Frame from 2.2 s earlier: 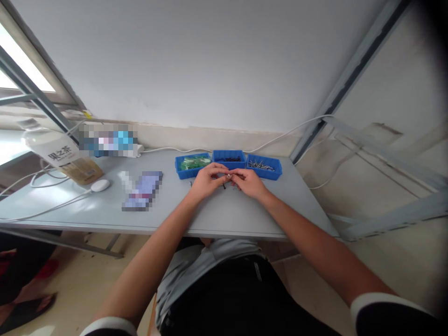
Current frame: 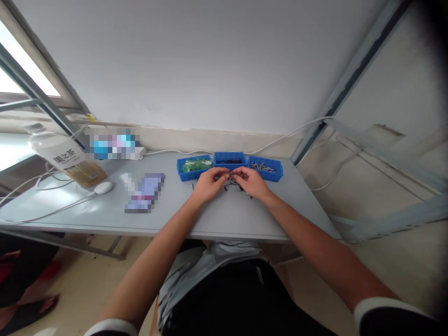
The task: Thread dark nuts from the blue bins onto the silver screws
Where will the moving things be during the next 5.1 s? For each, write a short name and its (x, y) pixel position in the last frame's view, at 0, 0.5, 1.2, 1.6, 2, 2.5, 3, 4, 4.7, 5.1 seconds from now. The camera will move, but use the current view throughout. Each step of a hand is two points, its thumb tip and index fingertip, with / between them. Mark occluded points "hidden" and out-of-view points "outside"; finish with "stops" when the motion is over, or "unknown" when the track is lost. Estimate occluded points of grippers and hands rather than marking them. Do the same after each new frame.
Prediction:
silver screw: (232, 174) (232, 174) (232, 177) (231, 173) (233, 176) (233, 175) (234, 176) (231, 175) (231, 173) (230, 164)
right hand: (233, 177)/(232, 174) (232, 176)/(234, 174) (231, 178)/(230, 177) (230, 176)/(227, 178) (229, 178)/(228, 182) (229, 178)/(227, 183) (231, 179)/(226, 178) (231, 179)/(225, 178) (231, 177)/(227, 180) (234, 163)/(230, 166)

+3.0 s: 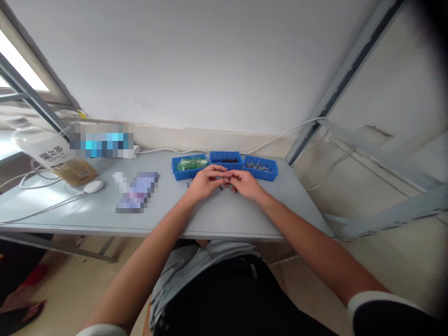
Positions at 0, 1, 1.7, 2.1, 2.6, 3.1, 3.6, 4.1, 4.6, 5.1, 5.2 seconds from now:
silver screw: (229, 175) (227, 174) (227, 172) (226, 163) hidden hidden hidden hidden hidden hidden hidden
left hand: (228, 181)/(231, 175) (226, 177)/(228, 174) (226, 174)/(225, 174) (220, 170)/(222, 168) (219, 170)/(222, 169) (220, 171)/(222, 169) (224, 177)/(226, 174) (223, 173)/(223, 169) (226, 176)/(226, 174) stops
right hand: (226, 178)/(222, 177) (226, 179)/(221, 177) (226, 176)/(223, 179) (230, 162)/(225, 165) (225, 182)/(218, 183) (231, 178)/(225, 170) (227, 176)/(227, 172) (221, 179)/(222, 179) (224, 178)/(220, 181) (224, 181)/(221, 183) (223, 180)/(221, 185)

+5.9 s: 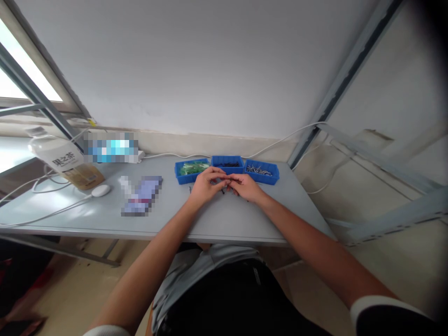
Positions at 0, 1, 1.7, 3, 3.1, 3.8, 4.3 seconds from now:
silver screw: (230, 178) (231, 168) hidden hidden hidden hidden hidden
left hand: (228, 181)/(230, 178) (224, 176)/(226, 175) (223, 181)/(227, 180) (222, 178)/(224, 174) (223, 178)/(224, 172) (223, 183)/(225, 168) (223, 179)/(223, 166)
right hand: (227, 181)/(222, 180) (232, 165)/(229, 171) (231, 184)/(227, 183) (226, 179)/(227, 178) stops

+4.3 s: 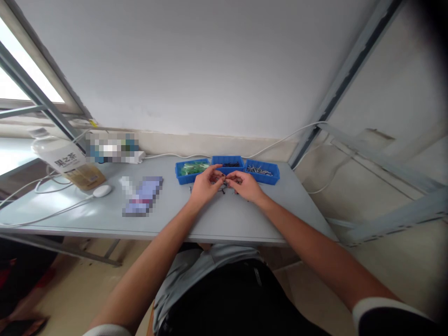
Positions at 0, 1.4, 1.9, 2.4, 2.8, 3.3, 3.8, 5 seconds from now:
left hand: (224, 179)/(224, 166) (228, 181)/(229, 178) stops

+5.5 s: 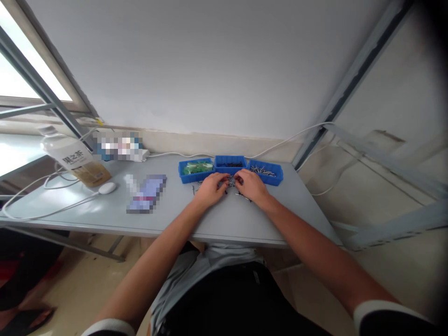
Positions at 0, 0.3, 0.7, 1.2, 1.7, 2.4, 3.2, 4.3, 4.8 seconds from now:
right hand: (237, 181)/(234, 180) (232, 181)/(230, 179) (234, 174)/(232, 172) (230, 178)/(227, 177) (231, 180)/(225, 177) (232, 182)/(232, 187) (231, 177)/(228, 176) (230, 179)/(230, 178) (228, 182)/(227, 182)

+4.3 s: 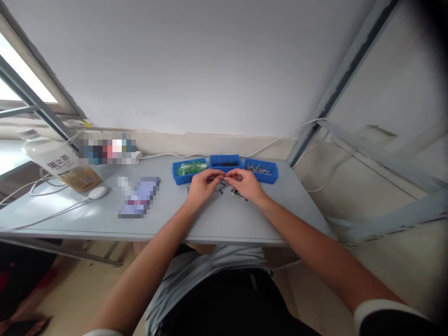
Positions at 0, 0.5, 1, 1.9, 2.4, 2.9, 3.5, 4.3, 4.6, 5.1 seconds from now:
silver screw: (225, 176) (224, 179) (225, 177) (228, 167) hidden hidden hidden hidden hidden hidden
left hand: (222, 177)/(224, 175) (224, 178)/(225, 171) (224, 178)/(225, 173) (221, 176)/(221, 170) (221, 178)/(222, 170) (221, 180)/(223, 171) (218, 180)/(226, 174) (223, 179)/(216, 174) (222, 175)/(214, 169) (224, 178)/(224, 176)
right hand: (225, 178)/(225, 177) (223, 182)/(223, 181) (224, 180)/(221, 184) (228, 164)/(227, 171) (226, 187)/(219, 183) (228, 178)/(225, 174) (227, 180)/(222, 175) stops

